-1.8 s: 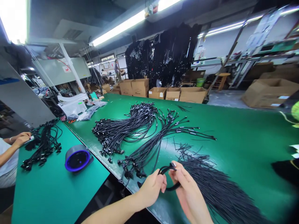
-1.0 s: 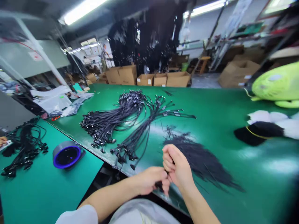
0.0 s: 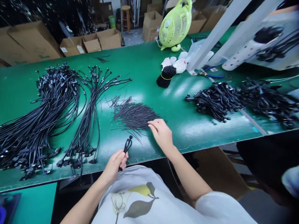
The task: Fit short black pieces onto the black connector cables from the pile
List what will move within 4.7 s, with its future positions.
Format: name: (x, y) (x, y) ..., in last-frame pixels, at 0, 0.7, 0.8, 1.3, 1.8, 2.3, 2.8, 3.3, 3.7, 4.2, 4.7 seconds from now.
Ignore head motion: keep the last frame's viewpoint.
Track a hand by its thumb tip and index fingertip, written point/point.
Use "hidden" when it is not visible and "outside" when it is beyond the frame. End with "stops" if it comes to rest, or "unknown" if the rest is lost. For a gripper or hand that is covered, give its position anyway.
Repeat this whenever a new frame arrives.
black connector cable: (126, 151) (121, 140) (120, 141) (118, 151) (116, 161) (114, 143) (101, 156) (116, 135) (137, 132) (148, 132) hidden
short black twist tie: (149, 125) (123, 141) (122, 142) hidden hidden hidden (103, 150) hidden hidden hidden hidden
left hand: (128, 151)/(130, 157) (121, 141)/(126, 137) (120, 142)/(125, 138) (118, 153)/(121, 155) (118, 153)/(120, 154) (105, 149)/(112, 144) (88, 141)/(106, 144) (117, 144)/(120, 134) (136, 138)/(136, 142) (145, 140)/(146, 147) (114, 134)/(117, 131)
right hand: (148, 127)/(145, 126) (125, 144)/(123, 145) (124, 144)/(123, 145) (119, 157)/(118, 156) unknown

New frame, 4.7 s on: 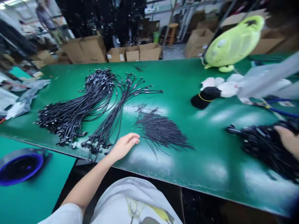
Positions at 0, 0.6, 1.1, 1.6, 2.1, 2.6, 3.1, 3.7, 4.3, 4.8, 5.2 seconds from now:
black connector cable: hidden hidden (107, 111) (95, 116) (88, 98) (118, 146) (108, 135) (110, 138) (118, 130) (121, 150) (125, 155)
left hand: (134, 137)/(137, 135) (106, 116)/(106, 115) (103, 119)/(105, 116) (70, 132)/(80, 124) (50, 145)/(56, 149) (105, 146)/(113, 149) (88, 129)/(95, 129) (91, 129)/(96, 125) (112, 134)/(118, 143) (130, 163)/(128, 163) (130, 158)/(131, 163)

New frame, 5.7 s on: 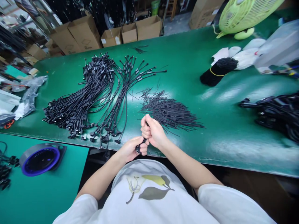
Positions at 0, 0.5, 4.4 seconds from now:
black connector cable: (142, 142) (147, 149) (141, 125)
left hand: (145, 137)/(147, 144) (147, 147)/(145, 155) (137, 133)/(147, 136)
right hand: (146, 115)/(143, 126) (152, 150)/(148, 145) (144, 129)/(142, 131)

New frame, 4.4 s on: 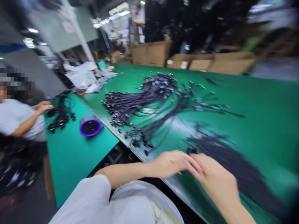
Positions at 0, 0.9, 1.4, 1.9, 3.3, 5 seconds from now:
black connector cable: (192, 153) (204, 165) hidden hidden hidden hidden
black connector cable: hidden hidden hidden (148, 123) (201, 156) (172, 150)
left hand: (191, 159)/(198, 170) (216, 174)/(213, 168) (181, 162)/(183, 162) (147, 122)/(147, 121) (187, 145)/(194, 145) (170, 142)/(170, 147)
right hand: (190, 160)/(184, 159) (193, 172)/(199, 167) unknown

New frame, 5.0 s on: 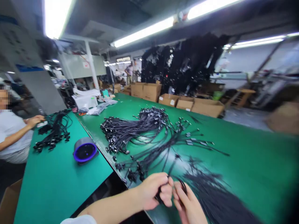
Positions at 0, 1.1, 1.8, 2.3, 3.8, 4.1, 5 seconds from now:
black connector cable: (171, 187) (185, 209) (175, 177) (184, 199) (181, 162) (182, 161) (185, 187)
left hand: (169, 176)/(169, 183) (190, 208)/(189, 220) (172, 173)/(177, 175) (163, 185)/(162, 176) (152, 154)/(159, 155) (156, 152)/(162, 153) (179, 179)/(174, 194)
right hand: (175, 184)/(174, 187) (188, 177)/(188, 177) (184, 199)/(175, 194) outside (239, 221)/(226, 211) (235, 217)/(227, 211) (193, 178)/(193, 175)

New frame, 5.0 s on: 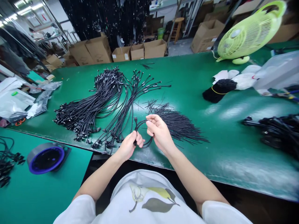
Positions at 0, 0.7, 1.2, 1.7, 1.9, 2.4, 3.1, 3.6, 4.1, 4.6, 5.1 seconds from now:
black connector cable: (143, 132) (144, 142) (150, 146) (153, 153) (154, 148) (156, 153) (148, 146) (151, 145) (151, 156) (135, 126) (142, 130)
left hand: (137, 129)/(138, 141) (148, 148)/(148, 154) (154, 157)/(155, 153) (156, 167)/(161, 164) (151, 149)/(155, 160) (149, 146)/(155, 158) (148, 144)/(155, 151) (155, 151)/(156, 155) (156, 149)/(157, 158) (137, 122)/(139, 127) (143, 130)/(143, 136)
right hand: (146, 122)/(147, 118) (147, 129)/(141, 131) (154, 118)/(145, 127) (154, 124)/(146, 137) (162, 121)/(149, 132) (162, 149)/(151, 132) (144, 130)/(145, 135) (146, 129)/(146, 129) (153, 125)/(152, 134) (145, 143)/(141, 137) (150, 145)/(139, 141)

